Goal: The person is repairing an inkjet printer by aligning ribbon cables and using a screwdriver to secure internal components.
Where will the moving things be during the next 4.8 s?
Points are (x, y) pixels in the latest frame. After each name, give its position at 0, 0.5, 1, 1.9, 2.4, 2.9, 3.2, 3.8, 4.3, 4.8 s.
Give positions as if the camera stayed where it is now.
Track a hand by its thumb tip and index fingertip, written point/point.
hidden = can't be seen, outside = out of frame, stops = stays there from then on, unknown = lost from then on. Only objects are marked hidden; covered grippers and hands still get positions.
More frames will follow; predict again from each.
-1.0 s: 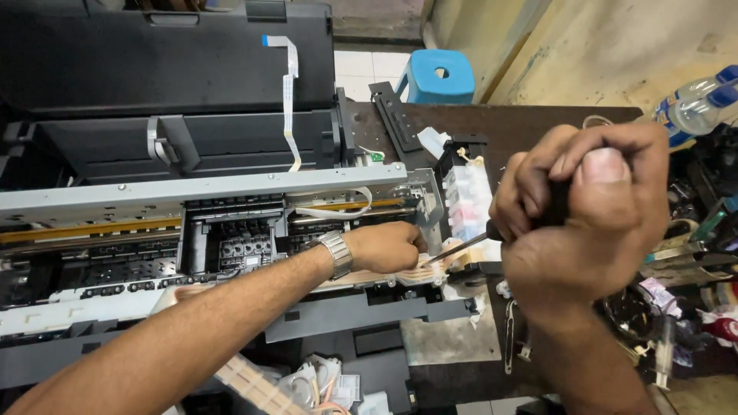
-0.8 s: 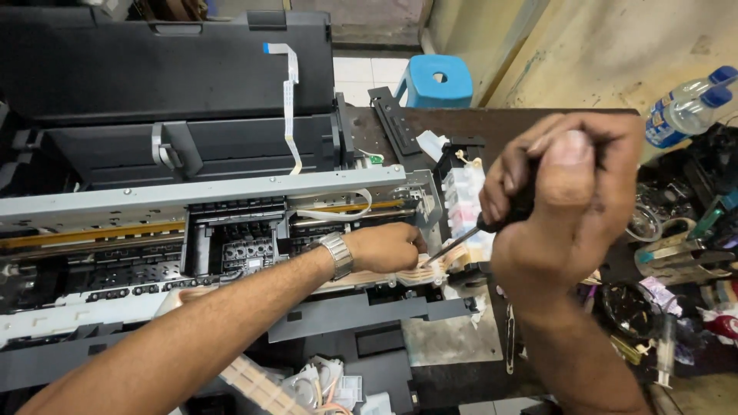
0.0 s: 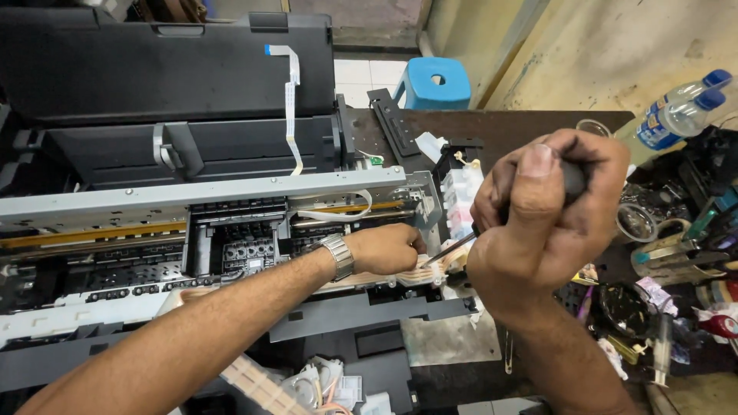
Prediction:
black-handled screwdriver: (477, 232) (481, 225) (484, 223) (482, 231) (554, 215) (664, 277) (573, 284) (498, 320) (505, 319) (505, 319)
left hand: (404, 261)/(422, 257) (410, 267)/(423, 257) (405, 263)/(423, 257) (403, 260)/(423, 257) (417, 264)/(427, 258) (421, 261)/(422, 257) (417, 259)/(423, 254) (429, 242)/(420, 247) (378, 276)/(411, 261) (398, 276)/(408, 255)
right hand: (538, 158)/(536, 160) (563, 166)/(543, 179) (559, 156)/(540, 164) (568, 165)/(548, 168) outside/(671, 154) outside (622, 309)/(654, 309) (494, 347)/(486, 338) (518, 306)/(525, 289) (440, 289)/(430, 256)

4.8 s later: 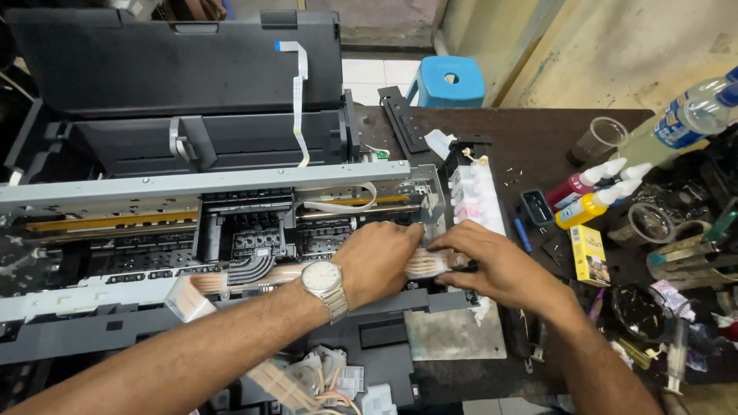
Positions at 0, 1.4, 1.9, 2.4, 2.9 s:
right hand: (440, 280)/(431, 248) (478, 284)/(509, 233) (430, 299)/(427, 286) (399, 342)/(395, 333) (394, 330)/(393, 325)

